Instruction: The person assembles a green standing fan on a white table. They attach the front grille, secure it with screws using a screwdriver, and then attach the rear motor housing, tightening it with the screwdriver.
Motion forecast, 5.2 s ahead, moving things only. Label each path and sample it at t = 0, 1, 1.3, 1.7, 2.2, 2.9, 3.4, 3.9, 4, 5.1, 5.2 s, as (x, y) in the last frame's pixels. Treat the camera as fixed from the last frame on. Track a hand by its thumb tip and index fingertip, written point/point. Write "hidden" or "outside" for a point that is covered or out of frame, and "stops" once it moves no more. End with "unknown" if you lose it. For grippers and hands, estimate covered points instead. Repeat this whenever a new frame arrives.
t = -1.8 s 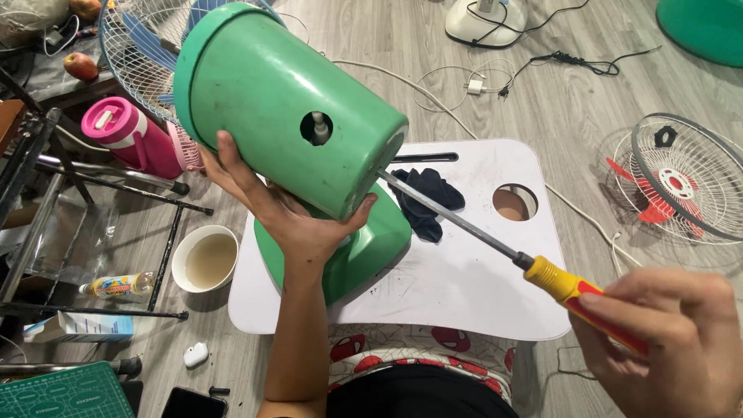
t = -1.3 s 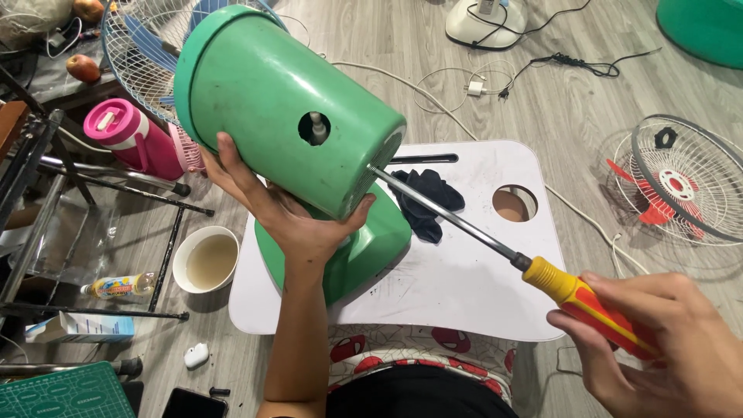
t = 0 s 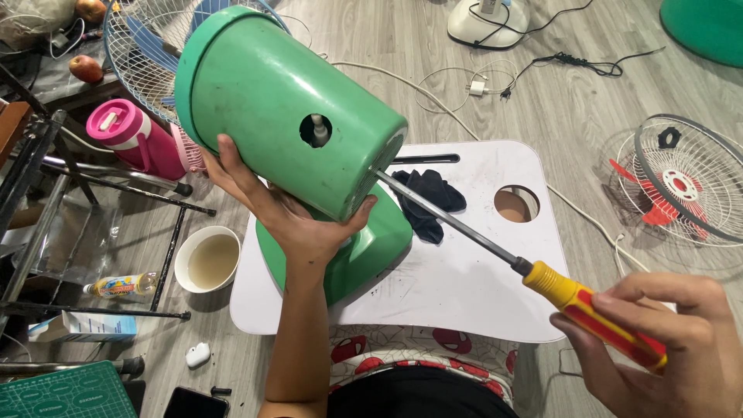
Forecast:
left hand: (369, 190)/(231, 150) (369, 192)/(231, 151) (368, 192)/(228, 151) (369, 194)/(228, 152) (370, 199)/(230, 154) (345, 187)/(209, 163) (334, 191)/(298, 159) (338, 189)/(295, 157) (338, 189)/(294, 157) (328, 187)/(277, 159) (327, 187)/(277, 159)
right hand: (568, 325)/(618, 289) (540, 310)/(574, 275) (554, 323)/(593, 284) (563, 315)/(610, 294) (588, 311)/(625, 289) (574, 316)/(611, 285) (580, 307)/(616, 287) (579, 315)/(621, 295) (574, 316)/(617, 292) (570, 321)/(605, 273) (556, 319)/(609, 268)

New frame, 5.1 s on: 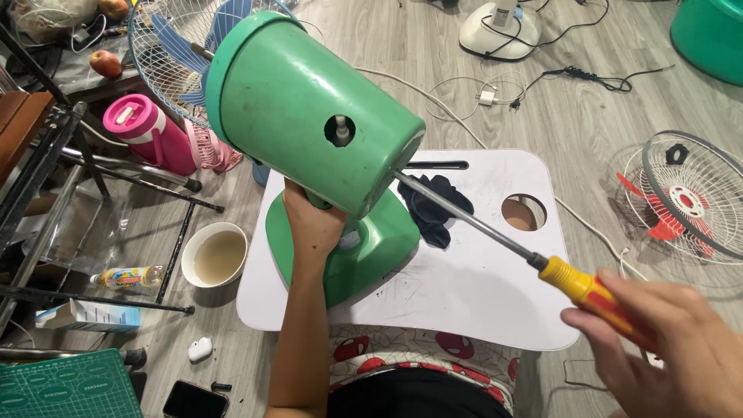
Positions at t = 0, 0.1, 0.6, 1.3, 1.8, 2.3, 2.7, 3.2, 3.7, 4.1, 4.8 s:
yellow and red screwdriver: (536, 260) (535, 260) (533, 259) (517, 188) (527, 122) (527, 127) (516, 134) (491, 220) (474, 224) (443, 231) (443, 231)
green standing fan: (326, 207) (327, 206) (327, 206) (303, 198) (316, 186) (317, 187) (318, 187) (314, 192) (314, 189) (299, 190) (297, 190)
green rear motor housing: (322, 118) (322, 117) (322, 117) (276, 117) (314, 100) (315, 101) (320, 98) (320, 97) (324, 95) (319, 94) (330, 96)
left hand: (340, 185)/(292, 155) (339, 184)/(292, 154) (336, 184)/(284, 155) (332, 180)/(275, 155) (337, 175)/(277, 151) (339, 178)/(278, 151) (340, 177)/(281, 151) (267, 187)/(177, 126) (255, 156)/(258, 121) (253, 156)/(263, 121) (222, 153)/(217, 65)
right hand: (574, 325)/(610, 279) (560, 323)/(615, 274) (563, 312)/(616, 270) (553, 218)/(616, 186) (592, 141)/(671, 82) (596, 144)/(685, 99) (598, 148)/(642, 113) (491, 175)/(516, 148) (376, 193)/(440, 69) (331, 171)/(372, 46) (346, 171)/(393, 55)

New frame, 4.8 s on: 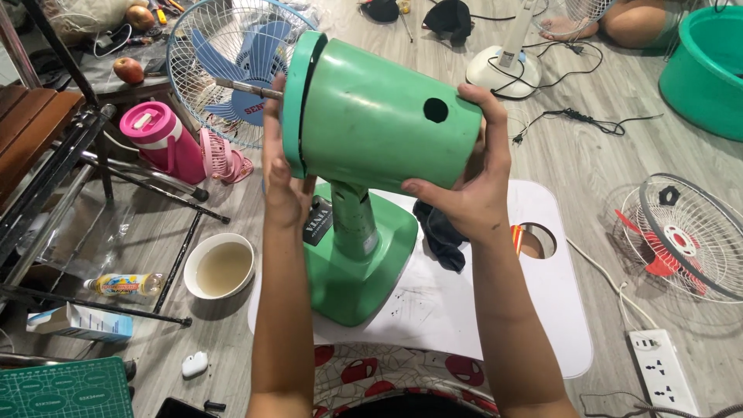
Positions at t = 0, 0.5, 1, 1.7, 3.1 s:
green rear motor housing: (391, 121) (391, 118) (380, 120) (355, 122) (327, 129)
left hand: (287, 165)/(279, 84) (295, 150)/(291, 50) (289, 142)/(295, 66) (288, 151)/(305, 130) (260, 154)/(278, 118)
right hand: (402, 191)/(463, 90) (403, 188)/(462, 85) (384, 178)/(447, 87) (376, 175)/(431, 72) (351, 247)/(346, 200)

